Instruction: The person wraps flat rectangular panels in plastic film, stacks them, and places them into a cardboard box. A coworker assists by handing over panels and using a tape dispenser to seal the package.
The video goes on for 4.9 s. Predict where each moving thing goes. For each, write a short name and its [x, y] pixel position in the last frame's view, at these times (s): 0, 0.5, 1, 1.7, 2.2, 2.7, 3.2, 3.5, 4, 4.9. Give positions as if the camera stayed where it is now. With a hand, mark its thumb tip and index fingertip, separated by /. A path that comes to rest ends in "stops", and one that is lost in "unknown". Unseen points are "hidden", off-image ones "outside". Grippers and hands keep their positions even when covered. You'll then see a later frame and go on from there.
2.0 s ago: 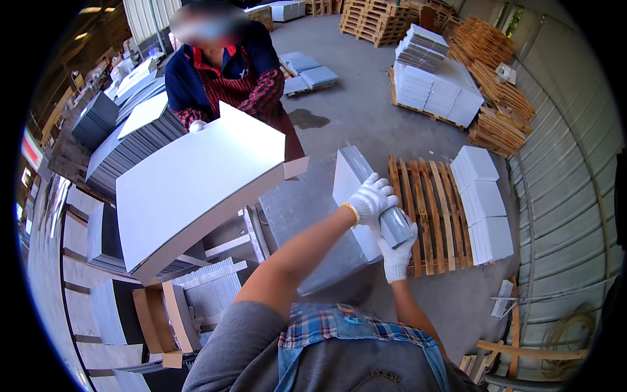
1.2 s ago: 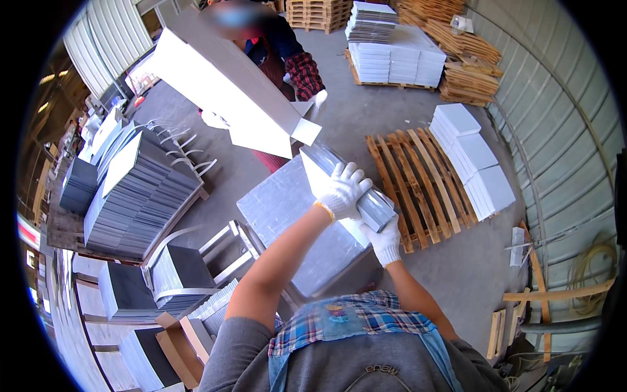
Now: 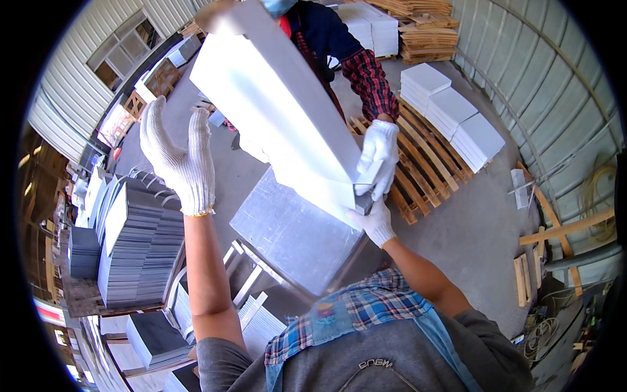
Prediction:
stack of plastic-wrapped gray panels: [351, 208] hidden hidden hidden [330, 180] [330, 180] [330, 180] [330, 180] hidden hidden
white cardboard box: [279, 113] [322, 124] [334, 133] [332, 140] [322, 184] [328, 187] [326, 188] [323, 191] [332, 200] [330, 198]
left hand: [201, 111]/[160, 99] [294, 97]/[269, 44] [305, 121]/[300, 87] [302, 139]/[301, 104] [304, 184]/[298, 172] [318, 195]/[310, 182] [318, 194]/[309, 180] [320, 194]/[311, 175] [340, 182]/[337, 171] [326, 168]/[301, 156]
right hand: [348, 211]/[369, 191] [357, 209]/[363, 197] [365, 214]/[365, 204] [371, 198]/[368, 199] [376, 213]/[375, 216] [377, 207]/[387, 188] [366, 200]/[373, 175] [369, 210]/[363, 194] [368, 201]/[381, 174] [354, 211]/[363, 184]

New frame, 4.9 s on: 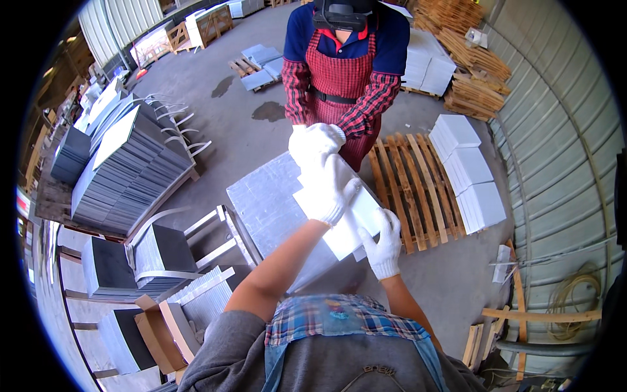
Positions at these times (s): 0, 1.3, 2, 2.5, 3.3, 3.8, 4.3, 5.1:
white cardboard box: [343, 208] [340, 195] [340, 198] [340, 202] [339, 197] [339, 195] [330, 194] [339, 203]
left hand: [352, 179]/[334, 157] [340, 162]/[320, 161] [335, 162]/[325, 157] [318, 158]/[319, 156] [316, 157]/[319, 153] [352, 186]/[334, 167] [385, 215]/[382, 191] [347, 246]/[363, 250]
right hand: [361, 230]/[380, 208] [352, 238]/[379, 222] [351, 238]/[378, 223] [347, 244]/[365, 234] [352, 227]/[388, 209] [355, 227]/[384, 212] [361, 226]/[395, 206] [360, 227]/[380, 196]

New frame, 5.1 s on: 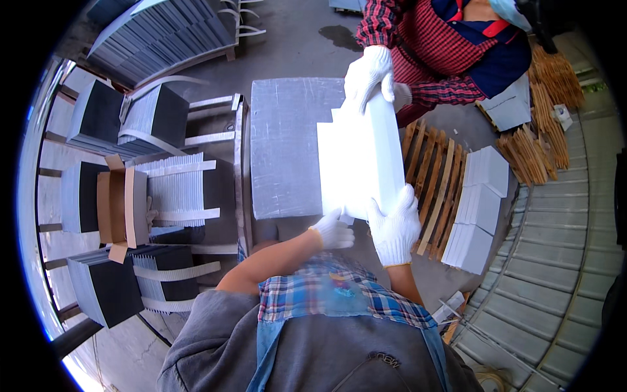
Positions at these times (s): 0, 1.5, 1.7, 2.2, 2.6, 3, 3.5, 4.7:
stack of plastic-wrapped gray panels: hidden [296, 116] [306, 116] [311, 105] [315, 111] hidden hidden hidden
white cardboard box: [362, 162] [291, 115] [304, 115] [308, 110] [307, 116] [303, 114] [307, 118] [291, 119]
left hand: [341, 207]/[353, 220] [297, 173]/[256, 168] [318, 172]/[273, 168] [302, 172]/[281, 159] [298, 164]/[297, 159] [283, 167]/[289, 160] [307, 178]/[294, 146] [312, 171]/[288, 147]
right hand: [371, 202]/[409, 186] [331, 178]/[319, 179] [361, 158]/[336, 147] [332, 170]/[323, 156] [323, 179]/[341, 132] [306, 183]/[305, 150] [305, 186]/[322, 136] [291, 145]/[310, 117]

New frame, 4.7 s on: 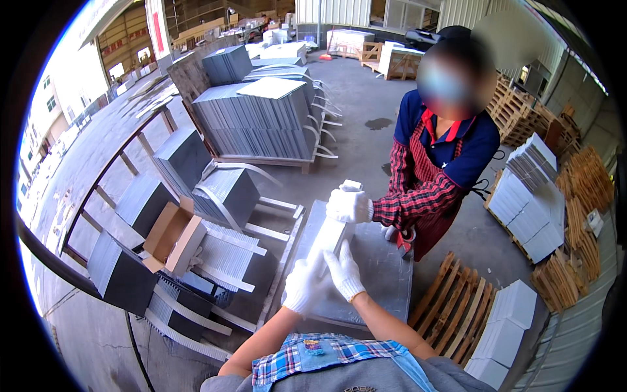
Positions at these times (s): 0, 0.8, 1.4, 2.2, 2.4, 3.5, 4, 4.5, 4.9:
white cardboard box: [331, 235] [338, 245] [340, 239] [343, 252] [344, 252] [348, 250] stops
left hand: [334, 274]/[323, 253] [341, 280]/[332, 246] [352, 233]/[354, 228] [358, 231]/[360, 218] stops
right hand: [326, 253]/[347, 239] [344, 246]/[355, 234] [340, 259]/[355, 245] [311, 281]/[344, 279] [312, 283]/[343, 282] [316, 285]/[344, 288] stops

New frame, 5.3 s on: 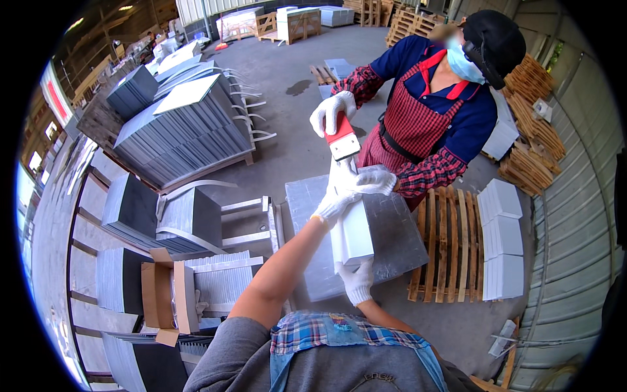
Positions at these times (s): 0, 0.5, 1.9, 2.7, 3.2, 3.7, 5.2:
left hand: [365, 189]/[355, 176] [364, 191]/[356, 177] [361, 192]/[349, 185] stops

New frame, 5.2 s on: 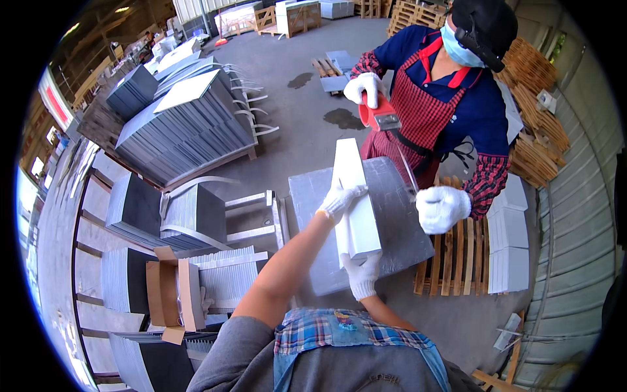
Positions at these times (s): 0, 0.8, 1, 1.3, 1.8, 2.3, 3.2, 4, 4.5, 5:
left hand: [365, 186]/[352, 179] [353, 179]/[350, 180] [353, 179]/[351, 180] [351, 177]/[352, 177] [355, 179]/[351, 178] [355, 184]/[359, 179] [353, 178]/[350, 178] [374, 187]/[373, 185] [341, 251]/[356, 257] [337, 256]/[357, 252]
right hand: [342, 257]/[373, 242] [337, 257]/[372, 247] [338, 257]/[372, 248] [340, 261]/[369, 243] [369, 255]/[383, 226] [369, 264]/[377, 237] [348, 242]/[381, 213] [354, 245]/[383, 220] [356, 246]/[388, 218] [372, 246]/[399, 218]

